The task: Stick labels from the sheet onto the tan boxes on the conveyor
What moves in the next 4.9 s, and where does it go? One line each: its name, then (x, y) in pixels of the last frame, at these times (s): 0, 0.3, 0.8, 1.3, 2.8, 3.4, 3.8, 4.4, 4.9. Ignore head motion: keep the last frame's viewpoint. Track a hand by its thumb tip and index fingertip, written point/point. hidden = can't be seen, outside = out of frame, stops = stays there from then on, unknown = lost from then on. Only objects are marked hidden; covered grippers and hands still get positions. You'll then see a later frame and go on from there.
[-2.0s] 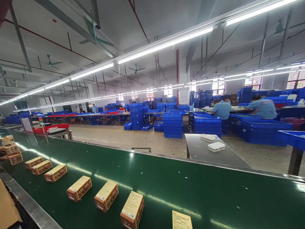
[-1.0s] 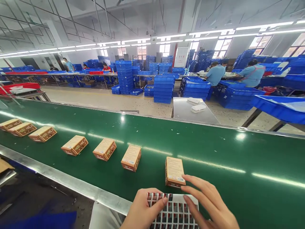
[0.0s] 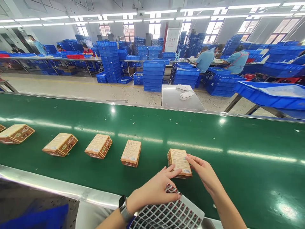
sheet of holographic labels: (169, 215) (173, 215) (184, 221) (168, 212) (174, 219) (164, 216) (161, 212) (168, 215) (171, 212)
left hand: (181, 200)/(180, 204) (187, 198)/(184, 204) (200, 205)/(199, 208) (167, 185)/(164, 190) (181, 197)/(176, 199) (158, 179)/(158, 191) (162, 178)/(159, 186) (173, 182)/(171, 190) (165, 181)/(159, 195)
right hand: (186, 156)/(183, 157) (191, 156)/(189, 158) (204, 155)/(208, 152) (177, 187)/(174, 181) (194, 152)/(199, 150) (171, 187)/(167, 187) (172, 151)/(171, 152) (178, 152)/(182, 153) (183, 164)/(182, 159)

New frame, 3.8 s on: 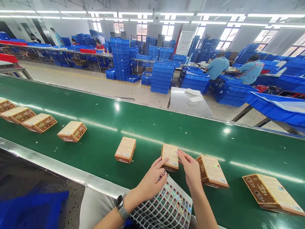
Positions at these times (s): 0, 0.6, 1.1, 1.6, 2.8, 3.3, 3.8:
sheet of holographic labels: (164, 207) (171, 211) (176, 208) (165, 206) (166, 205) (153, 207) (123, 197)
left hand: (167, 175)/(164, 183) (178, 181)/(175, 189) (171, 179)/(164, 191) (162, 179)/(162, 187) (166, 184)/(169, 188) (158, 179)/(153, 190) (123, 169)/(120, 175)
right hand: (178, 152)/(176, 152) (185, 153)/(188, 155) (190, 165)/(188, 160) (169, 180)/(167, 180) (187, 156)/(190, 154) (159, 179)/(157, 179) (141, 144)/(140, 144)

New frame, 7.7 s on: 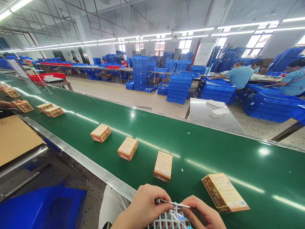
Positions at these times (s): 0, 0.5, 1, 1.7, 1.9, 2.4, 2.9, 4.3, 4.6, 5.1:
sheet of holographic labels: (169, 219) (169, 216) (168, 215) (180, 220) (182, 220) (170, 215) (166, 215) (182, 222) (170, 217) (165, 212)
left hand: (171, 206)/(173, 209) (170, 203)/(171, 206) (178, 208)/(176, 206) (193, 214)/(192, 215) (198, 219)/(195, 218) (180, 197)/(178, 196) (177, 196)/(175, 198) (197, 220)/(194, 215) (183, 201)/(181, 199) (170, 195)/(171, 194)

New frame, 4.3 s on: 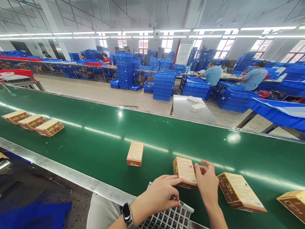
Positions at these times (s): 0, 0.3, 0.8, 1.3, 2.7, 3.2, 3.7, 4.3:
sheet of holographic labels: (169, 215) (158, 213) (153, 209) (149, 207) hidden (157, 162) (159, 165) (157, 169)
left hand: (183, 209)/(180, 206) (169, 195)/(168, 193) (158, 191)/(159, 190) (155, 195)/(157, 195) unknown
right hand: (197, 163)/(201, 162) (174, 192)/(172, 184) (170, 192)/(167, 191) (165, 155)/(164, 154) unknown

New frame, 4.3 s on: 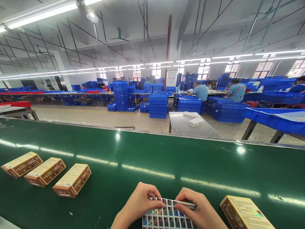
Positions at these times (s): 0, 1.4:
left hand: (166, 208)/(162, 205) (164, 197)/(164, 195)
right hand: (176, 203)/(178, 209) (177, 193)/(176, 201)

